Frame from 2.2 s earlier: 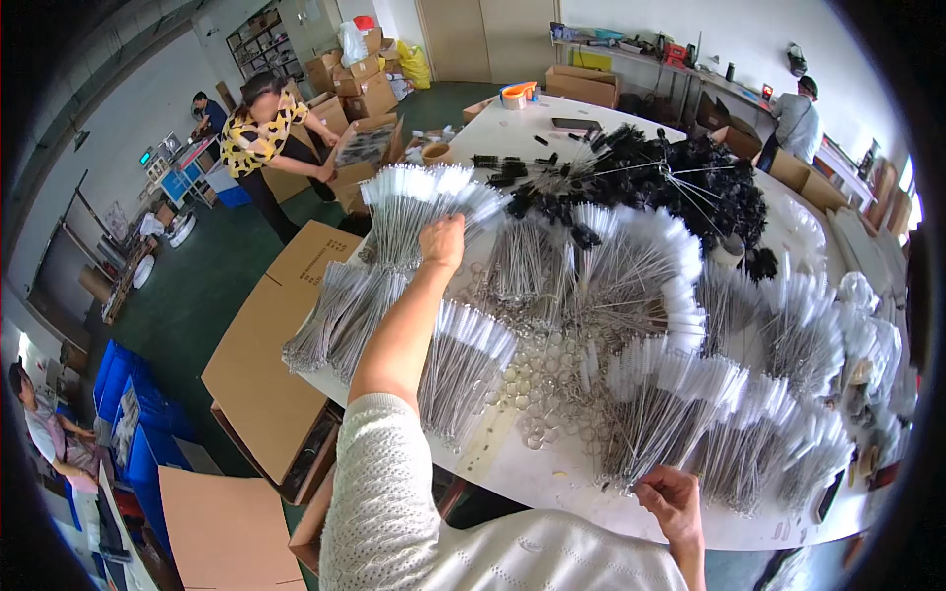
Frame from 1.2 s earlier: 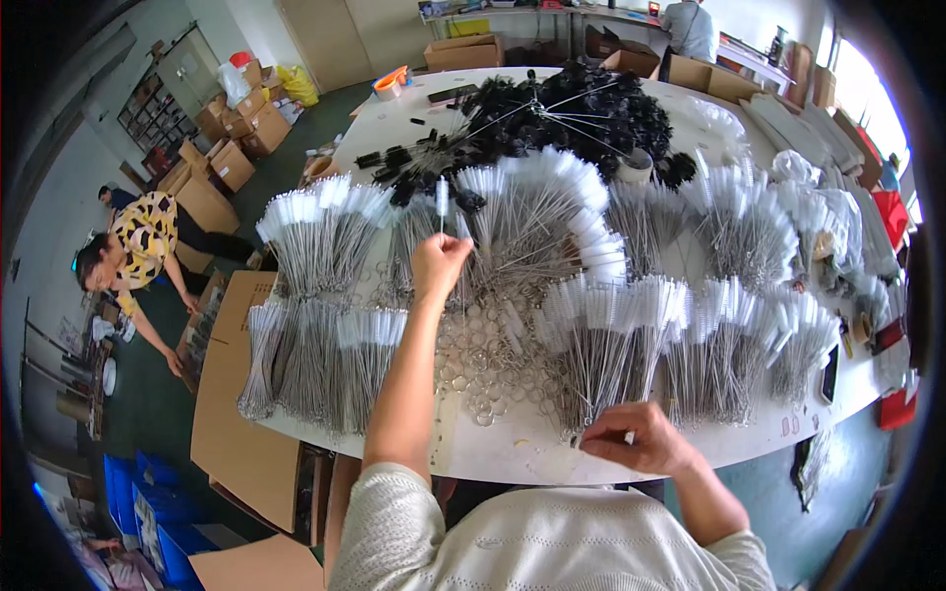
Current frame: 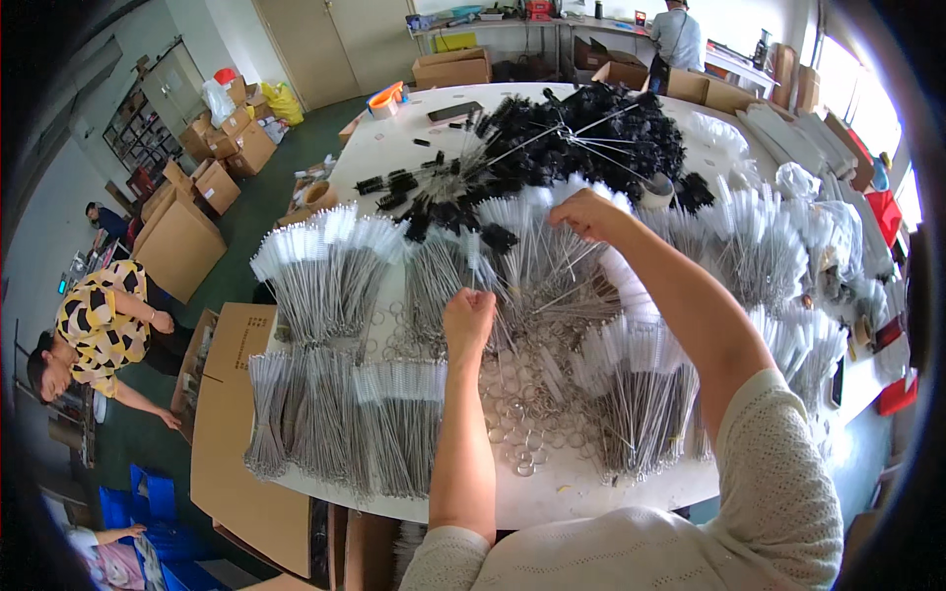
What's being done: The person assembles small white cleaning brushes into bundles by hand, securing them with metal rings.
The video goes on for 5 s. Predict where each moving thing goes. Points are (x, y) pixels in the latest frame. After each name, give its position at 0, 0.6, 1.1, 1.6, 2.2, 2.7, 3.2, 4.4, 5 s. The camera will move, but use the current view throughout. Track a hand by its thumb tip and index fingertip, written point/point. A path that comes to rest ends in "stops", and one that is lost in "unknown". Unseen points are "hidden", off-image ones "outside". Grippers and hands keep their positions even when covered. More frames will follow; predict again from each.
bundle of white cleaning brushes: (476, 269) (416, 262) (311, 315) (335, 300) (387, 289) (550, 328) (472, 303) (394, 255) (593, 307)
left hand: (487, 296)/(484, 302) (426, 277)/(435, 259) (355, 344)/(383, 302) (377, 340)/(407, 297) (426, 326)/(449, 292) (619, 353)/(600, 307) (499, 306)/(531, 289) (412, 313)/(455, 286) (633, 351)/(641, 330)
right hand: (555, 221)/(564, 224) (657, 161)/(650, 170) (659, 243)/(671, 241) (770, 170)/(762, 171) (819, 184)/(810, 188) (678, 342)/(674, 340) (609, 392)/(608, 375) (772, 239)/(782, 240) (762, 249)/(744, 238)

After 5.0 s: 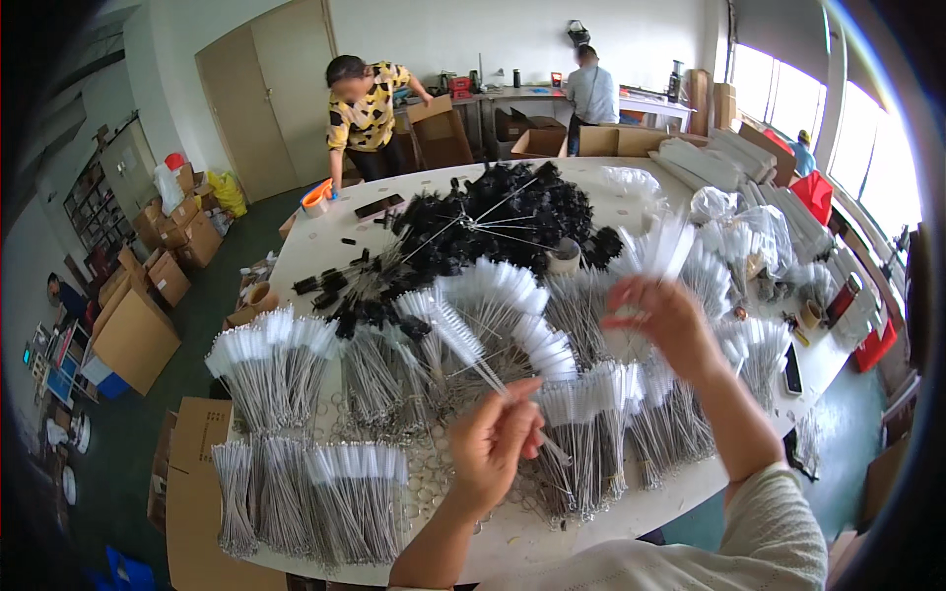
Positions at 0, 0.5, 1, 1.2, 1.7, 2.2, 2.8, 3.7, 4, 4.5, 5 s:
bundle of white cleaning brushes: (488, 377) (561, 382) (576, 480) (597, 472) (622, 485) (731, 463) (639, 512) (604, 528) (629, 511) (585, 562) (565, 554)
metal ring: hidden hidden hidden hidden hidden hidden (472, 523) (534, 545) (533, 567) (533, 562) (510, 557)
left hand: (530, 408)/(536, 389) (557, 439)/(554, 417) (570, 443)/(570, 438) (583, 448)/(597, 431) (631, 520)/(638, 461) (532, 497)/(525, 480) (484, 504)/(479, 502) (535, 543)/(540, 533) (539, 570)/(544, 550) (539, 570)/(535, 546) (511, 563)/(515, 540)
right hand: (649, 291)/(629, 286) (570, 455)/(538, 410) (594, 394)/(571, 410) (637, 377)/(618, 376) (618, 494)/(604, 498) (665, 506)/(662, 499) (595, 527)/(592, 521) (563, 570)/(555, 564) (563, 563)/(562, 562) (570, 578)/(561, 570) (541, 567)/(538, 561)

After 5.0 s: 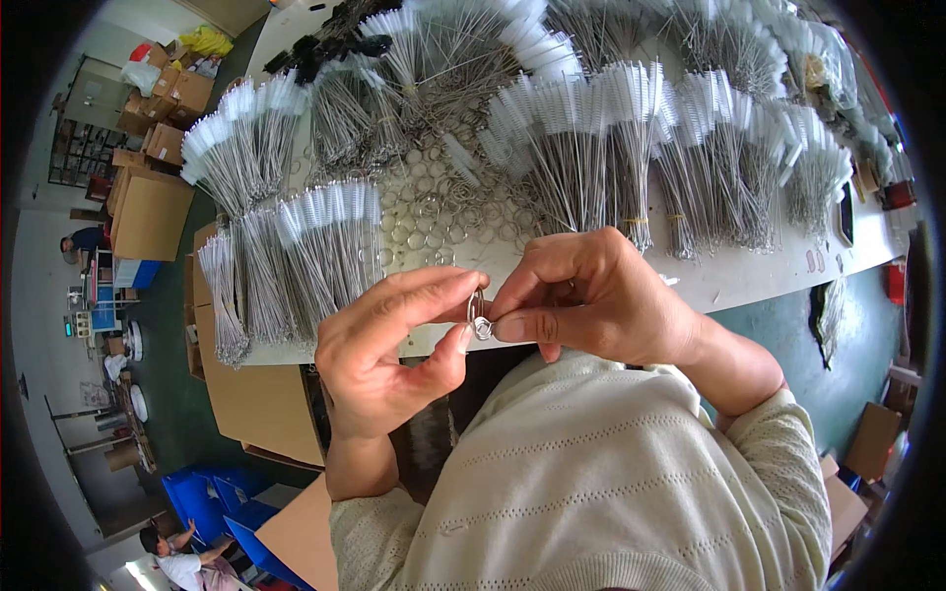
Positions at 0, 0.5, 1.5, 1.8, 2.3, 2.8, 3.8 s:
bundle of white cleaning brushes: (547, 313) (574, 291) (576, 299) stops
small bunch of white brushes: hidden hidden (761, 95) (723, 124) (792, 88) (823, 161) (743, 24)
left hand: (462, 316)/(462, 274) (352, 244)/(339, 250) (265, 290)/(263, 300) (264, 280)/(263, 287) (370, 240)/(384, 231) (335, 254)/(363, 254) (536, 184)/(536, 150)
right hand: (508, 329)/(506, 319) (505, 282)/(494, 275) (763, 121)/(752, 120) (713, 141)/(714, 138) (779, 92)/(774, 101) (829, 185)/(834, 189) (770, 49)/(743, 37)

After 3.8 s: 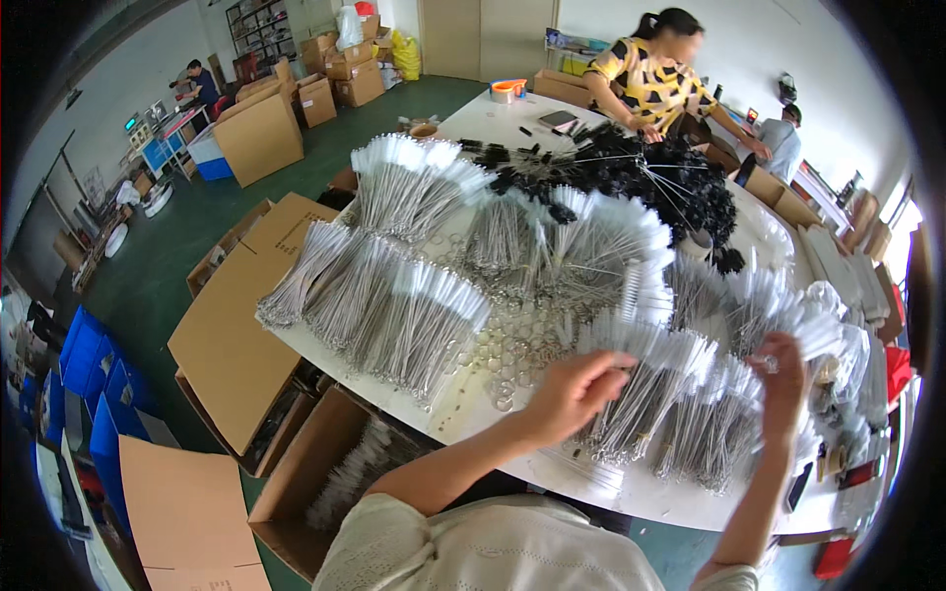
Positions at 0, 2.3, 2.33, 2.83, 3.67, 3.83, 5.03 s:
bundle of white cleaning brushes: (576, 468) (537, 445) (537, 444) (576, 429) (557, 427) (553, 441) (356, 493)
metal ring: hidden (534, 442) (535, 442) (568, 427) (547, 412) (545, 418) hidden
small bunch of white brushes: (783, 332) (560, 462) (559, 461) hidden hidden hidden hidden
left hand: (618, 379)/(630, 361) (531, 430)/(547, 425) (533, 431)/(551, 425) (562, 430)/(591, 403) (549, 382)/(561, 386) (550, 396)/(556, 391) (380, 515)/(379, 511)
right hand: (790, 353)/(779, 341) (560, 462)/(554, 458) (561, 462)/(554, 460) (596, 432)/(583, 433) (575, 431)/(568, 426) (567, 431)/(562, 426) (502, 455)/(502, 456)

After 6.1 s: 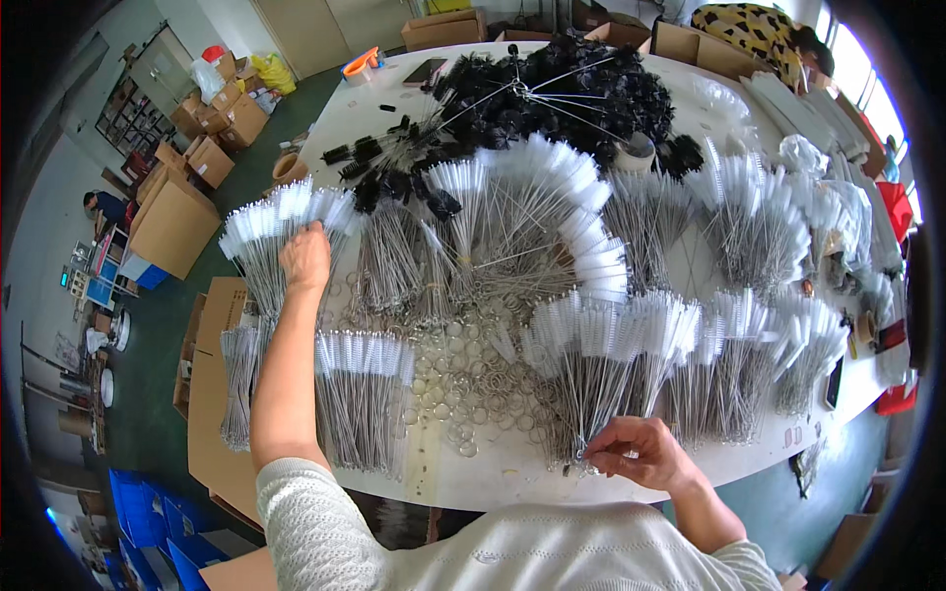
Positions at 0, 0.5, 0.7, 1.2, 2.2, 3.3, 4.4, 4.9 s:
bundle of white cleaning brushes: hidden (320, 194) (389, 239) (359, 238) (519, 387) (491, 357) (602, 489) (728, 447)
left hand: (317, 236)/(314, 237) (332, 215)/(330, 224) (396, 258)/(386, 265) (377, 257)/(373, 257) (519, 402)/(530, 393) (492, 383)/(506, 390) (654, 464)/(660, 458) (612, 482)/(620, 469)
right hand: (597, 458)/(590, 454) (594, 288)/(592, 285) (550, 249)/(548, 247) (552, 238)/(530, 237) (706, 150)/(705, 153) (843, 168)/(836, 168) (681, 424)/(655, 415) (689, 480)/(690, 477)

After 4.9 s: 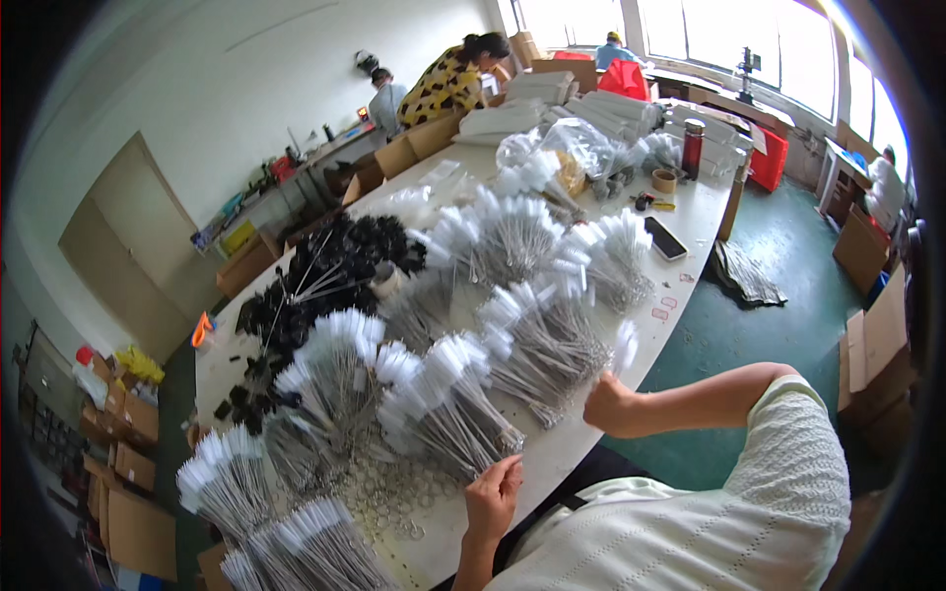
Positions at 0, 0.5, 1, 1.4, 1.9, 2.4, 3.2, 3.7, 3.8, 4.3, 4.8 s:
bundle of white cleaning brushes: (615, 369) (547, 499) (551, 455) (499, 488) (510, 461) (469, 495) (520, 489) (512, 489) stops
metal ring: hidden (405, 520) (420, 515) (431, 503) (429, 503) (421, 513) (467, 541) (461, 532) stops
small bunch of white brushes: hidden hidden hidden hidden hidden hidden hidden (317, 516) (304, 510) (295, 565) (281, 568)
left hand: (519, 468)/(514, 456) (511, 514)/(503, 508) (435, 521)/(427, 523) (421, 508)/(429, 501) (433, 509)/(429, 493) (430, 520)/(411, 499) (333, 538)/(325, 544) (324, 534)/(322, 538) (315, 532)/(312, 533) (309, 579)/(308, 585) (302, 583)/(301, 587)
right hand: (600, 417)/(601, 414) (524, 504)/(532, 510) (501, 489)/(496, 486) (460, 520)/(450, 518) (469, 520)/(456, 514) (445, 510)/(442, 509) (489, 534)/(474, 533) (418, 451)/(420, 446) (415, 451)/(418, 444) (435, 341)/(428, 347) (584, 305)/(574, 309)

